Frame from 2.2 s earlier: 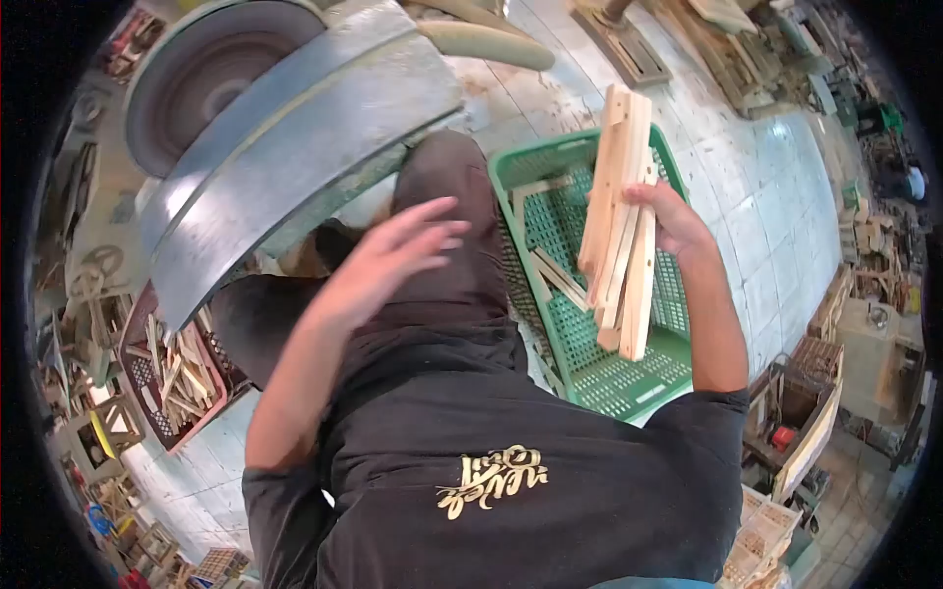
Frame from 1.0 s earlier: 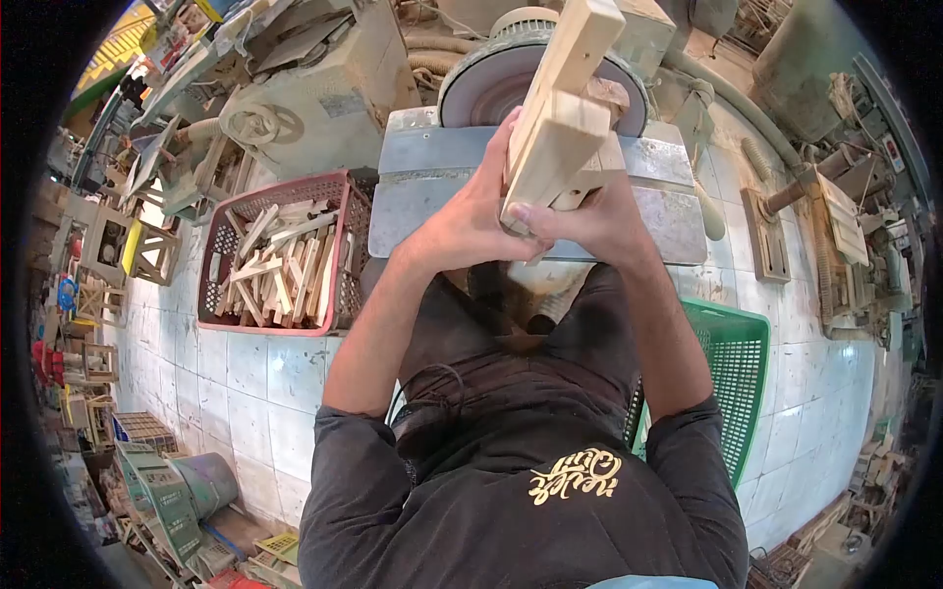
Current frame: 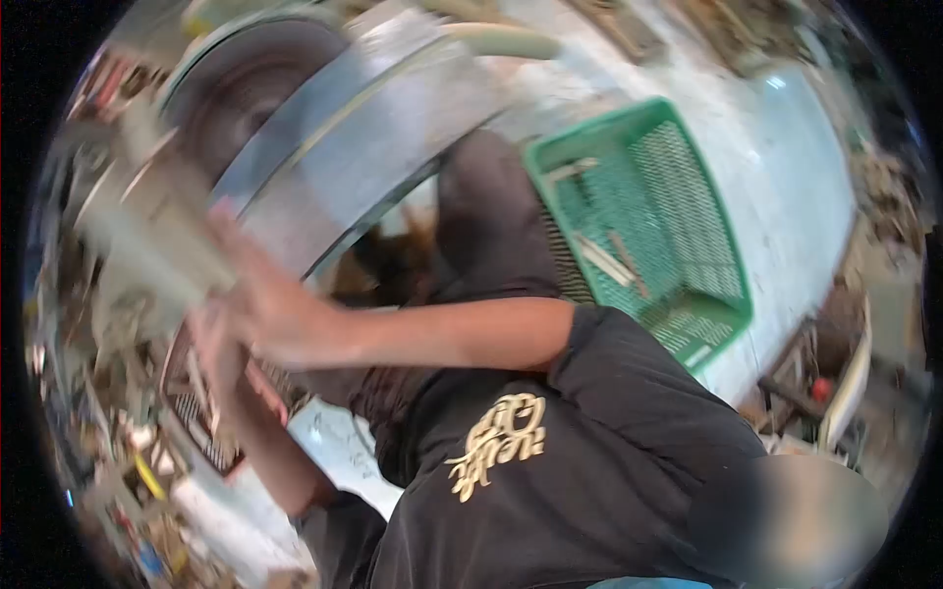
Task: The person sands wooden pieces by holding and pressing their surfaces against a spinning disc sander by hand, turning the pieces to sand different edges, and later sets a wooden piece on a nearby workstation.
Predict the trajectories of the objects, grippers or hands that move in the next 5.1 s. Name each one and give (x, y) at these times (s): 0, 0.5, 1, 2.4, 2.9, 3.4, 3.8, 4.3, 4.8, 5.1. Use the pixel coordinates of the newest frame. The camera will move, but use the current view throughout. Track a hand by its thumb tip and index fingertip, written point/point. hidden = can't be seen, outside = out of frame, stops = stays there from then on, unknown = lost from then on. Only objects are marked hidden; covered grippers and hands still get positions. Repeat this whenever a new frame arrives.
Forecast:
bundle of wooden sticks: (159, 228) (278, 216) (279, 212) (282, 225) (287, 228) (287, 210) (283, 212) (286, 212) (253, 251) (254, 247)
small bunch of wooden sticks: (609, 262) (609, 262) (609, 262) (611, 221) (598, 223) (563, 184) (562, 199) (623, 201) (144, 316) (140, 326)
left hand: (215, 300)/(221, 298) (274, 292)/(236, 212) (278, 288)/(243, 211) (287, 274)/(250, 218) (283, 279)/(264, 213) (296, 252)/(260, 208) (297, 262)/(227, 221) (291, 259)/(238, 214) (292, 257)/(172, 247) (296, 257)/(219, 188)
right hand: (215, 317)/(230, 206) (413, 243)/(403, 239) (591, 230)/(598, 226) (595, 254)/(610, 238) (585, 248)/(601, 237) (552, 221)/(576, 201) (552, 237)/(570, 218) (623, 218)/(648, 191) (361, 151)/(264, 126) (270, 222)/(231, 199)

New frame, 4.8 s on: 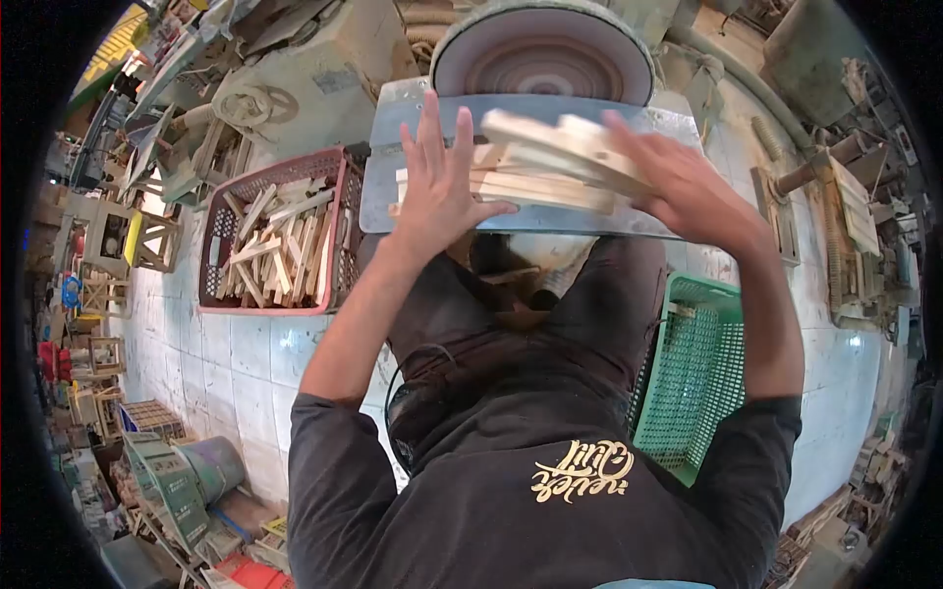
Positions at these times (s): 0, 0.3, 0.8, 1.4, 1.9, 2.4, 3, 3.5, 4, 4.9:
bundle of wooden sticks: (508, 180) (507, 178) (560, 165) (548, 158) (555, 165) (545, 163) (517, 168) (515, 161) (563, 160) (565, 159)
small bunch of wooden sticks: (575, 152) (481, 145) hidden hidden hidden hidden hidden hidden hidden hidden
pale wooden stick: (681, 309) (681, 309) (681, 309) (681, 309) (676, 310) (686, 361) (643, 236) (585, 196) hidden hidden
green plastic basket: (693, 375) (693, 375) (693, 375) (693, 375) (693, 375) (693, 375) (693, 375) (693, 375) (693, 375) (745, 383)
left hand: (514, 211)/(464, 106) (522, 215)/(539, 115) (527, 199)/(558, 121) (521, 202)/(535, 119) (523, 206)/(542, 119) (534, 202)/(551, 121) (532, 206)/(545, 122) (534, 225)/(541, 124) (528, 204)/(552, 125) (522, 200)/(552, 120)
right hand: (643, 199)/(610, 119) (541, 175)/(518, 127) (768, 263)/(759, 262) (653, 316)/(658, 299) (653, 317)/(663, 302) (686, 356)/(684, 359) (658, 246)/(665, 217) (554, 202)/(548, 171) (693, 310)/(718, 298) (806, 400)/(790, 411)

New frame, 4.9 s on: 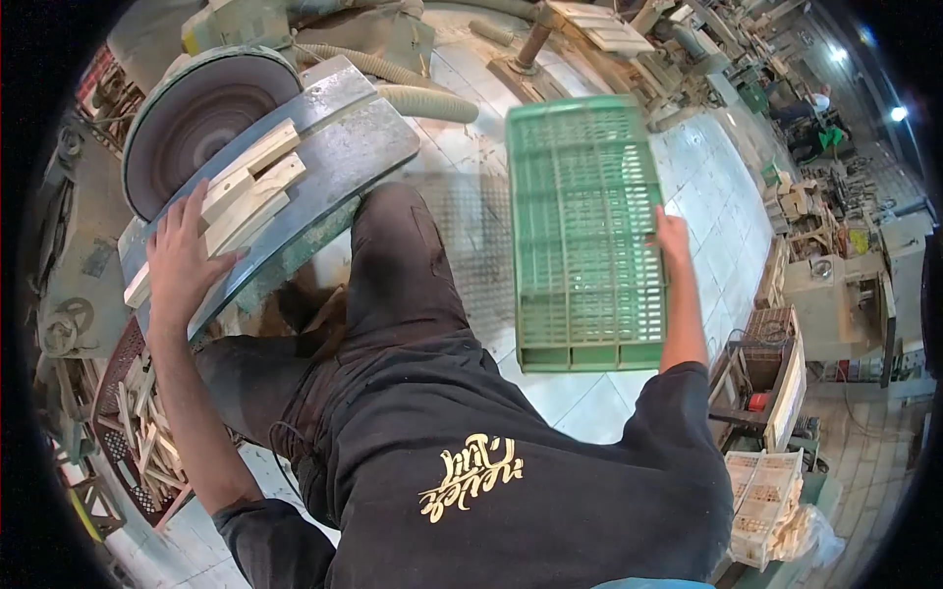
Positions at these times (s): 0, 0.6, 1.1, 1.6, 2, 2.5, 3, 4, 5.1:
bundle of wooden sticks: (233, 199) (234, 200) (236, 195) (237, 200) (234, 196) (232, 197) (221, 218) (251, 223) (531, 224)
green plastic basket: (586, 236) (576, 249) (588, 238) (590, 245) (602, 279) (581, 255) (565, 227) stops
left hand: (227, 258)/(203, 180) (231, 253)/(208, 177) (229, 257)/(205, 176) (230, 257)/(205, 177) (224, 251)/(205, 180) (228, 252)/(208, 180) (231, 259)/(196, 188) (245, 218)/(233, 221) (549, 249)/(504, 242)
right hand: (655, 204)/(648, 225) (644, 229)/(663, 232) (536, 202)/(569, 191) (603, 192)/(622, 188) (664, 318)/(668, 318) (629, 302)/(637, 301) (485, 186)/(495, 160) (234, 266)/(272, 222) (550, 226)/(554, 203)

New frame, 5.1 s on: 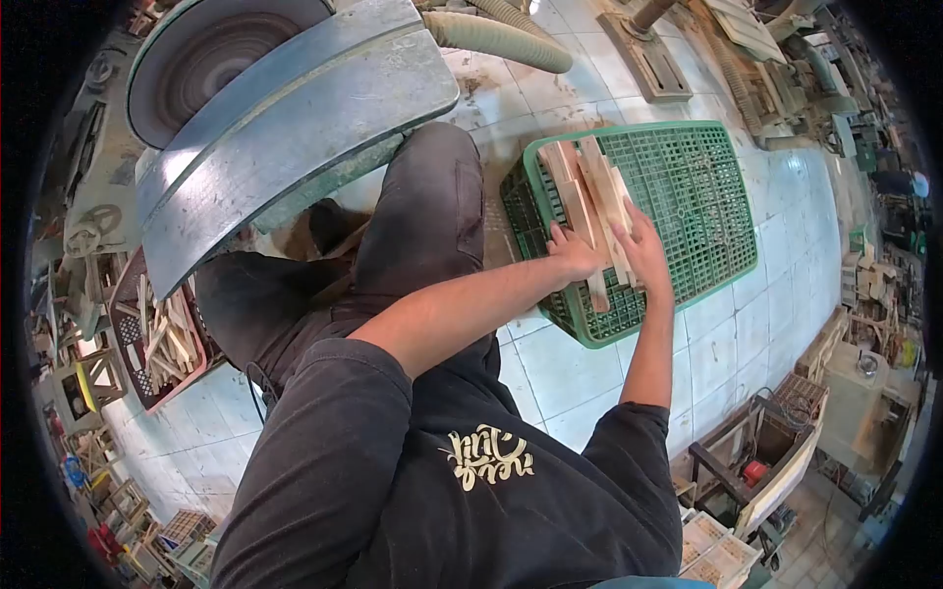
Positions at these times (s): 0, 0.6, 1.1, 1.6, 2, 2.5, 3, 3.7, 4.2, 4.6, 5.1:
pale wooden stick: hidden (491, 254) hidden hidden hidden hidden (543, 234) (560, 213) hidden hidden hidden
wooden stick with drilled holes: hidden hidden hidden hidden hidden hidden hidden (307, 243) (273, 312) (273, 325) (271, 308)
left hand: (603, 250)/(557, 223) (328, 237)/(331, 242) (341, 244)/(333, 252) (334, 260)/(327, 263) (334, 262)/(330, 262) (339, 251)/(338, 249) (337, 242)/(339, 235) (272, 280)/(284, 277) (163, 380)/(148, 364) unknown
right hand: (611, 226)/(626, 199) (506, 240)/(506, 222) (494, 284)/(490, 284) (500, 312)/(515, 300) (505, 280)/(524, 274) (495, 280)/(506, 261) (559, 297)/(578, 272) (562, 250)/(579, 228) (288, 294)/(286, 293) (279, 311)/(279, 301) (278, 290)/(282, 279)

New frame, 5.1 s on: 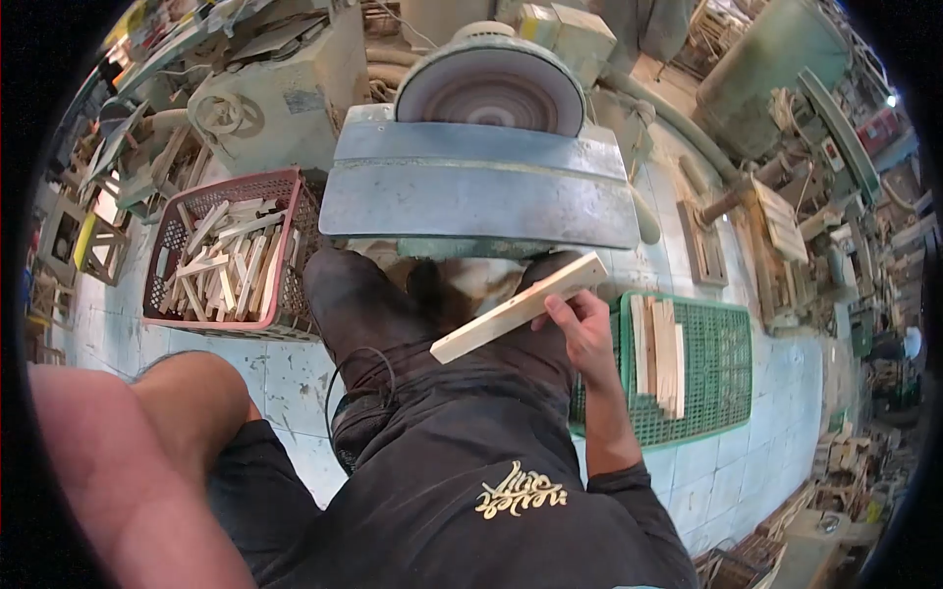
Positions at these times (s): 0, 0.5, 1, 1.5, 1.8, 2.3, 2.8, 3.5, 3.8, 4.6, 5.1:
wooden stick with drilled holes: (519, 308) (517, 293) (504, 292) (500, 270) (467, 248) (470, 203) (459, 171) (459, 172) (464, 181) (461, 176) (460, 173)
left hand: outside outside (368, 583)/(215, 532) (449, 281)/(450, 244) (454, 209)/(460, 189) (460, 146)/(461, 132) (444, 141)/(455, 122) (444, 141)/(455, 124) (443, 133)/(448, 124) (451, 141)/(451, 124) (449, 139)/(453, 120)
right hand: (550, 298)/(539, 294) (555, 281)/(542, 272) (569, 258)/(542, 258) (576, 276)/(553, 269) (514, 266)/(530, 205) (460, 185)/(467, 149) (455, 158)/(463, 128) (454, 155)/(462, 131) (457, 152)/(459, 126) (450, 165)/(471, 137) (449, 168)/(470, 133)

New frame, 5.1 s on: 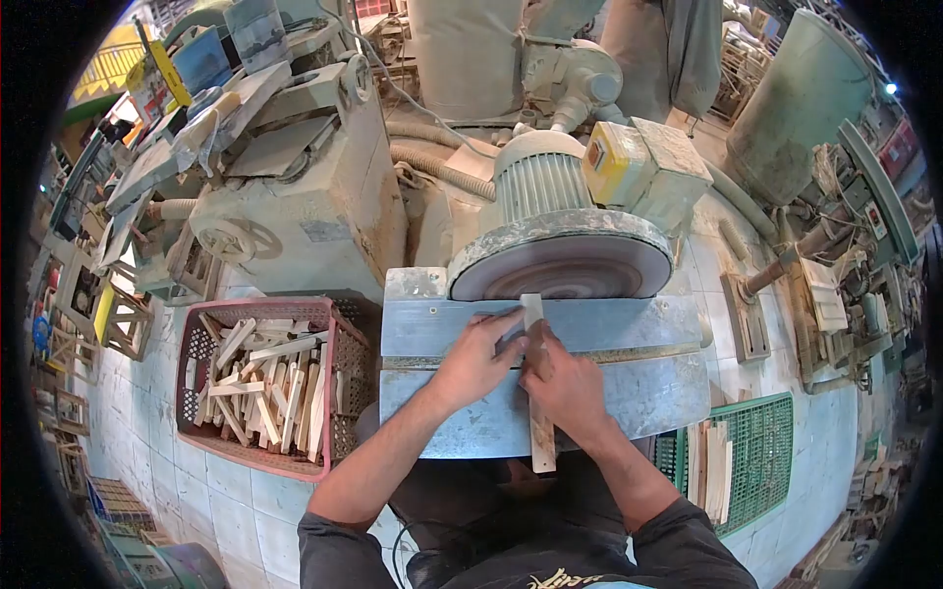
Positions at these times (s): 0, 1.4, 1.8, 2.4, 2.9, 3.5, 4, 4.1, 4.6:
wooden stick with drilled holes: (538, 383) (591, 463) (583, 447) (590, 347) (592, 349) (596, 348) (591, 352) (585, 353) (568, 371)
left hand: (523, 340)/(524, 307) (582, 479)/(600, 434) (564, 453)/(570, 400) (533, 428)/(533, 402) (534, 430)/(533, 403) (535, 431)/(534, 403) (534, 430)/(534, 403) (534, 430)/(534, 403) (524, 417)/(523, 383)
right hand: (524, 374)/(544, 322) (549, 462)/(595, 430) (579, 471)/(601, 445) (575, 347)/(583, 332) (574, 351)/(578, 331) (579, 347)/(587, 333) (576, 349)/(581, 334) (575, 352)/(580, 334) (574, 373)/(569, 348)

